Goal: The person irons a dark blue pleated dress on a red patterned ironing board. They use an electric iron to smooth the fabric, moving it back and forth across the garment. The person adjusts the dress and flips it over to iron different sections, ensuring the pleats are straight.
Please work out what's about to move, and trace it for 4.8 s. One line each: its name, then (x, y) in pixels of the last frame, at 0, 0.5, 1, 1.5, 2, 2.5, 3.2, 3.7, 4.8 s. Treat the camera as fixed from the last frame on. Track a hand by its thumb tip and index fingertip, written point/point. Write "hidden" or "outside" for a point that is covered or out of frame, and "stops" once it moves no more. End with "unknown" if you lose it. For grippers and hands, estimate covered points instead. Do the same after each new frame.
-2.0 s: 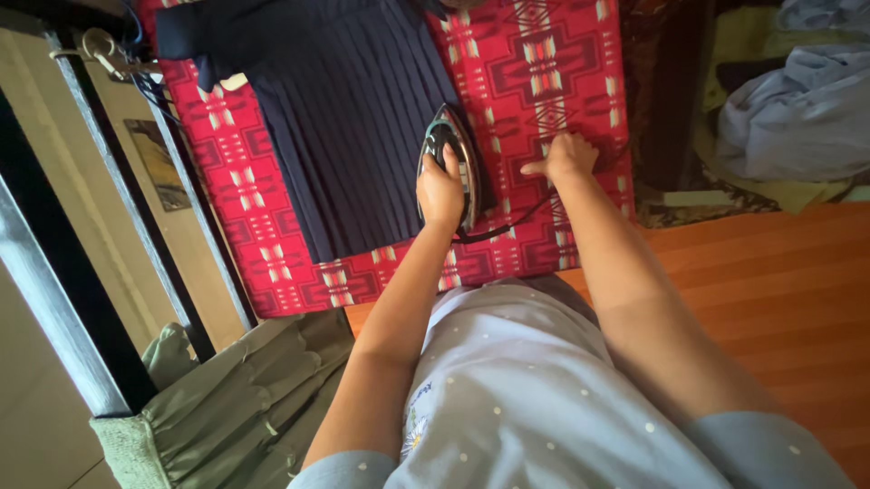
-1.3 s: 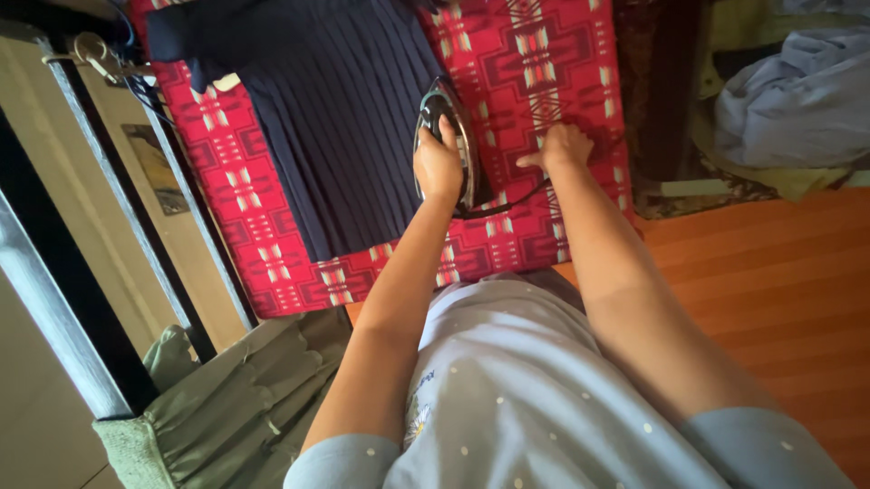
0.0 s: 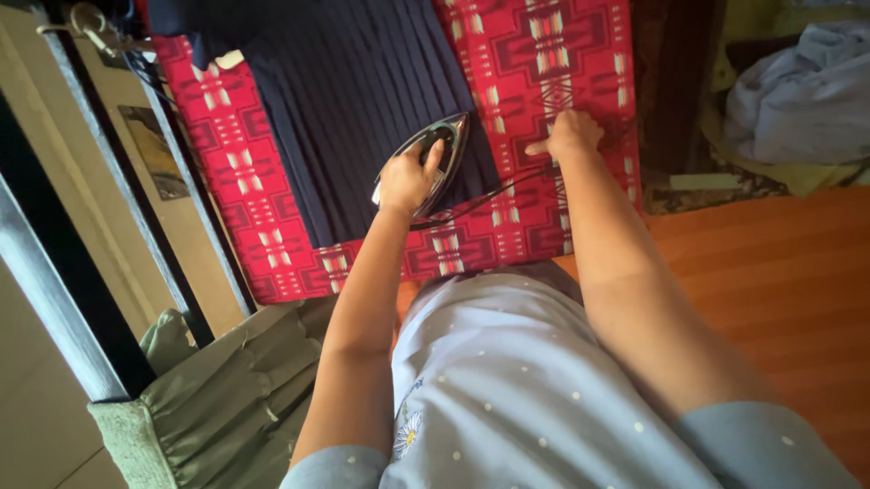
electric iron: (427, 163) (438, 172) (451, 182) (454, 183) (443, 151) (433, 144) (422, 133) (430, 138) (450, 128)
left hand: (441, 142)/(426, 152) (463, 163)/(443, 169) (480, 180)/(458, 184) (488, 182)/(468, 184) (427, 119)/(428, 140) (439, 108)/(435, 128) (424, 95)/(427, 119) (436, 98)/(439, 122) (460, 86)/(457, 112)
right hand: (530, 153)/(566, 128) (531, 154)/(567, 127) (532, 154)/(570, 126) (533, 153)/(571, 125) (532, 155)/(567, 128) (544, 148)/(576, 128) (561, 127)/(595, 114) (560, 125)/(590, 118) (562, 139)/(595, 129)

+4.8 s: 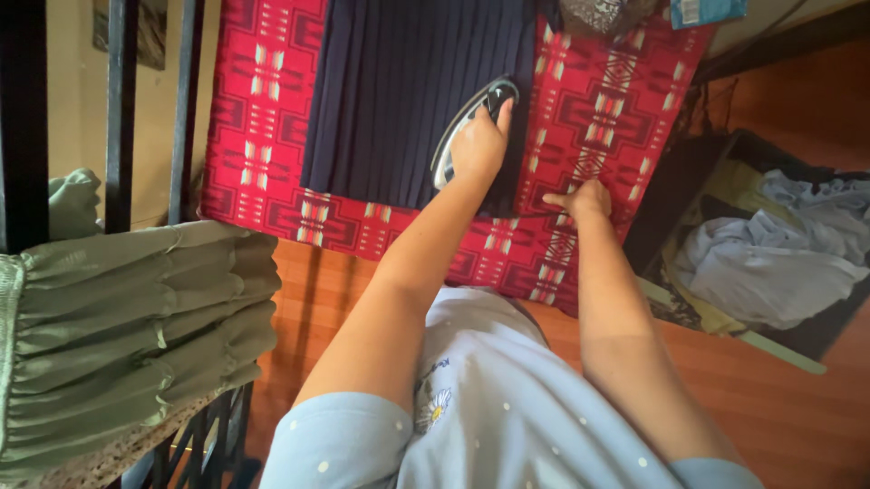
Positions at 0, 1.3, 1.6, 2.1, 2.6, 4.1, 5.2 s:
electric iron: (474, 133) (426, 127) (434, 117) (446, 120) (461, 138) (435, 126) (476, 126)
left hand: (508, 104)/(486, 123) (448, 87)/(436, 110) (458, 78)/(446, 102) (475, 82)/(459, 103) (490, 105)/(473, 121) (446, 106)/(435, 126) (498, 102)/(479, 118)
right hand: (545, 200)/(574, 208) (545, 189)/(582, 182) (545, 193)/(583, 187) (544, 191)/(585, 183) (544, 199)/(577, 200) (499, 130)/(510, 127) (487, 206)/(498, 199)

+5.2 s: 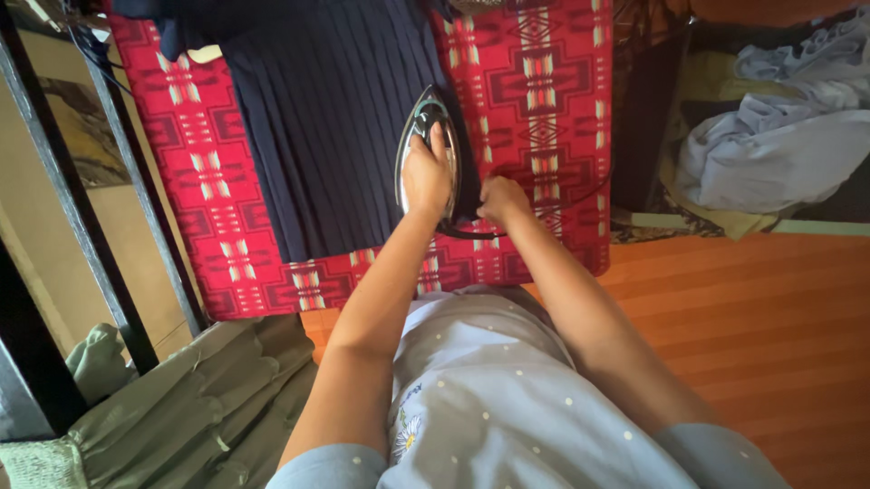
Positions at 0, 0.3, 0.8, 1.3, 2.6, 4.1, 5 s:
electric iron: (428, 156) (438, 140) (441, 128) (439, 139) (378, 194) (379, 198) (339, 186)
left hand: (436, 127)/(428, 146) (449, 108)/(435, 126) (454, 90)/(437, 109) (455, 104)/(440, 127) (371, 159)/(371, 173) (383, 169)/(382, 187) (326, 150)/(332, 166)
right hand: (478, 212)/(485, 201) (499, 192)/(530, 174) (498, 193)/(529, 172) (498, 194)/(529, 172) (513, 187)/(545, 160) (518, 178)/(551, 145) (522, 172)/(555, 144)

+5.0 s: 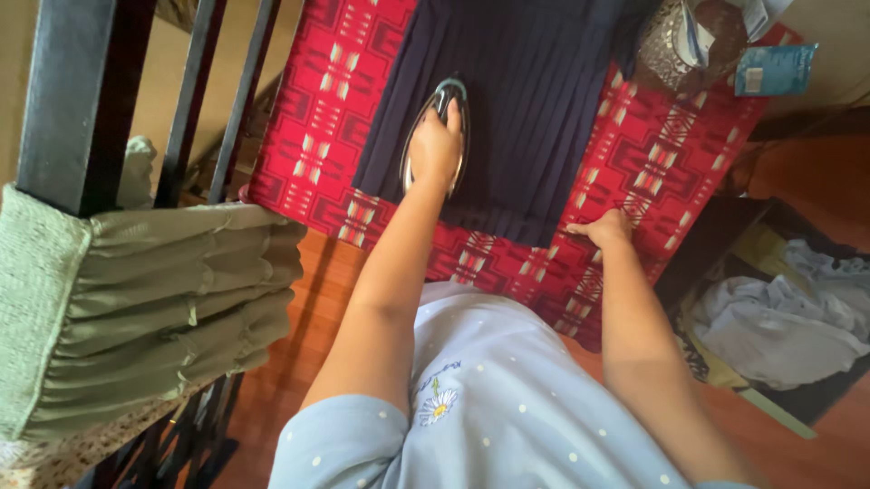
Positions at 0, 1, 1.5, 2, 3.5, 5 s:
electric iron: (435, 137) (437, 152) (409, 133) (414, 132) (455, 214) (520, 232)
left hand: (453, 100)/(438, 116) (433, 121)/(425, 136) (417, 98)/(402, 101) (424, 96)/(409, 98) (488, 228)/(468, 224) (523, 208)/(514, 221)

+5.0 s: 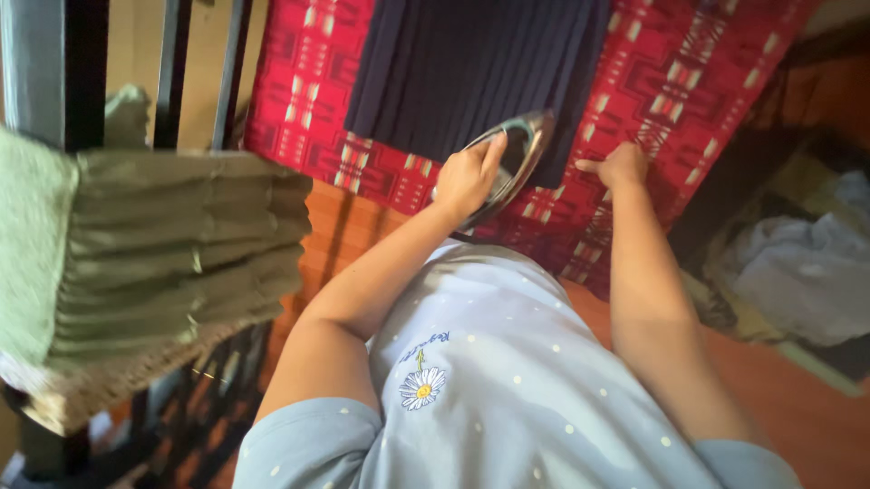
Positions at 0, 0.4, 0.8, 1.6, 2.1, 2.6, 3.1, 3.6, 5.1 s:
electric iron: (500, 167) (449, 132) (426, 118) (431, 122) (432, 125) (435, 122) (448, 121) (462, 123) (434, 103)
left hand: (500, 139)/(496, 158) (457, 85)/(472, 107) (429, 76)/(452, 96) (397, 148)/(372, 136) (387, 143)/(377, 133) (393, 140)/(385, 134) (401, 113)/(392, 119) (408, 113)/(385, 120) (422, 137)/(380, 123)
right hand: (579, 166)/(615, 167) (571, 102)/(579, 109) (418, 97)/(442, 96) (407, 108)/(435, 101) (408, 111)/(439, 108) (409, 105)/(442, 102) (424, 102)/(454, 103) (443, 103)/(470, 105) (410, 71)/(443, 83)

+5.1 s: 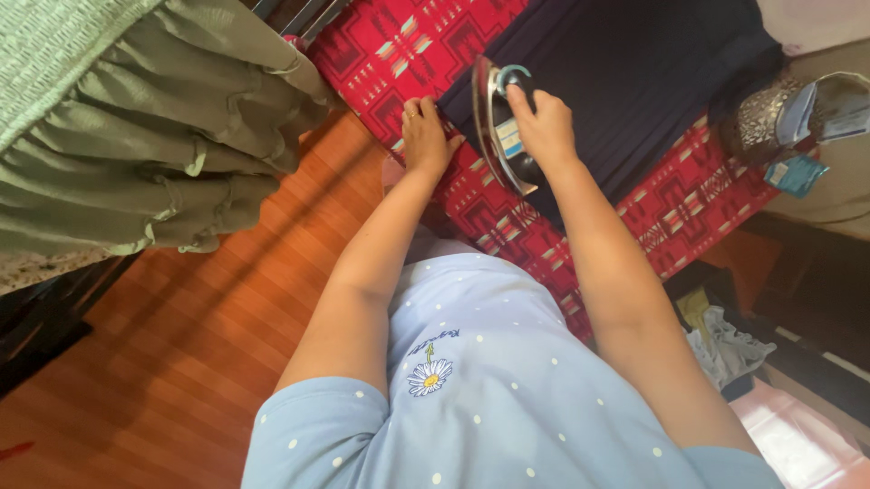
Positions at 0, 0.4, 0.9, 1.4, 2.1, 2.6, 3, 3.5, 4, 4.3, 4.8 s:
electric iron: (507, 128) (495, 130) (504, 129) (550, 176) (650, 263) (635, 253) stops
dark blue pleated dress: (618, 75) (618, 75) (618, 75) (618, 75) (641, 66) (665, 56) (654, 72) (580, 137) (457, 118) (240, 179) (147, 296)
left hand: (461, 138)/(432, 99) (446, 129)/(429, 100) (439, 108)/(427, 91) (461, 60)/(440, 50) outside outside (621, 114)/(619, 117) (618, 109)/(626, 109) (563, 139)/(574, 126) (513, 181)/(525, 162) (535, 194)/(551, 166)
right hand: (511, 87)/(525, 115) (499, 97)/(510, 126) (514, 96)/(522, 128) (593, 148)/(575, 180) (704, 251)/(676, 266) (701, 146)/(736, 148) (658, 120)/(673, 118) (607, 263)/(618, 257) outside outside outside

